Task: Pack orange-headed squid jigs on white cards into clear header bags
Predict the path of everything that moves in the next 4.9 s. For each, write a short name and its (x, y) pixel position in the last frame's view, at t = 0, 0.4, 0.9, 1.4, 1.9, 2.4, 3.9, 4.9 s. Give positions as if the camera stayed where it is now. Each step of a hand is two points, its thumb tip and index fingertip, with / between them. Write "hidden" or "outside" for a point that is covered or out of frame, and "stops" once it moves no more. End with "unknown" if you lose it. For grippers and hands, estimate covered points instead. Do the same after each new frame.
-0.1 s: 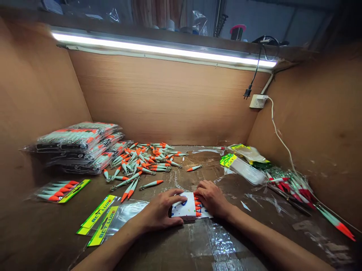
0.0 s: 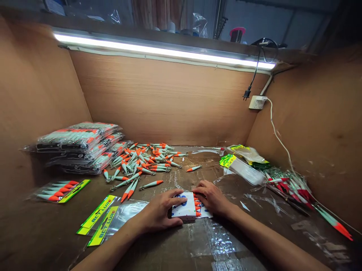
folded white card with blue lettering: (187, 206) (191, 204) (191, 208) (183, 208) (205, 208) (215, 209) (206, 211) (205, 213)
clear bag with yellow header: (122, 219) (122, 219) (137, 222) (132, 231) (159, 208) (154, 216) (160, 221) (155, 212)
bunch of orange-headed squid jigs: (197, 206) (199, 203) (201, 206) (200, 206) (199, 207) (208, 207) (200, 210) (199, 213)
left hand: (179, 225)/(187, 201) (180, 223)/(189, 199) (140, 269)/(147, 219) (134, 265)/(147, 253) (187, 245)/(188, 216) (174, 216)/(169, 204) (178, 211)/(177, 203) (184, 238)/(178, 216)
right hand: (197, 196)/(192, 193) (240, 173)/(241, 172) (222, 183)/(220, 172) (184, 226)/(181, 201) (216, 230)/(208, 224) (223, 222)/(219, 197) (215, 220)/(207, 195) (214, 224)/(209, 197)

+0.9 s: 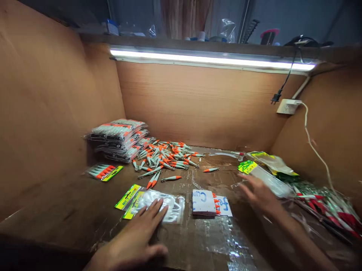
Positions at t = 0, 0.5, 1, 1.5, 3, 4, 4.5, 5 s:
folded white card with blue lettering: (208, 203) (201, 202) (222, 206) (231, 210) (223, 209) (222, 211) (219, 214) (216, 214)
clear bag with yellow header: (158, 206) (156, 212) (178, 198) (173, 205) (178, 210) (174, 201) stops
bunch of orange-headed squid jigs: (217, 204) (216, 205) (215, 205) (224, 207) (216, 208) (214, 211) (210, 214) (209, 214)
left hand: (163, 244)/(168, 205) (161, 237)/(172, 230) (205, 234)/(206, 209) (192, 207)/(187, 196) (197, 203)/(195, 196) (202, 228)/(196, 207) (195, 229)/(195, 212) (197, 228)/(196, 214)
right hand: (241, 185)/(239, 175) (202, 217)/(199, 195) (233, 229)/(224, 222) (240, 223)/(237, 200) (232, 220)/(224, 195) (232, 222)/(226, 197) (227, 225)/(222, 198) (225, 225)/(221, 198)

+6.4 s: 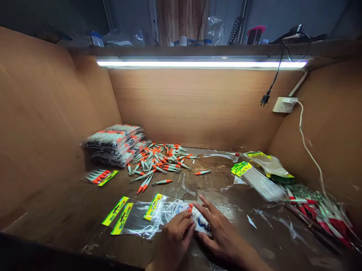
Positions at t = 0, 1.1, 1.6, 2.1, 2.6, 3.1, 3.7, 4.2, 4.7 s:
folded white card with blue lettering: (196, 218) (162, 158) (155, 171) (151, 172) (161, 180) (165, 178) (173, 175) (182, 169) (211, 161)
clear bag with yellow header: (168, 211) (169, 179) (164, 187) (163, 192) (167, 204) (168, 196) (172, 194) (173, 199) (172, 196)
bunch of orange-headed squid jigs: (190, 211) hidden (168, 191) (164, 194) (168, 206) (168, 200) (173, 200) (174, 199) (173, 194)
left hand: (191, 225)/(197, 225) (175, 174)/(180, 161) (156, 179)/(175, 172) (149, 178)/(170, 166) (161, 184)/(181, 176) (166, 190)/(181, 174) (166, 185)/(185, 174) (178, 199)/(189, 183) (176, 188)/(182, 165)
right hand: (203, 233)/(197, 204) (213, 185)/(219, 168) (209, 184)/(214, 171) (206, 185)/(209, 175) (204, 186)/(207, 177) (188, 160)/(188, 150) (181, 164)/(185, 157) (190, 156)/(197, 150) (205, 170)/(213, 163)

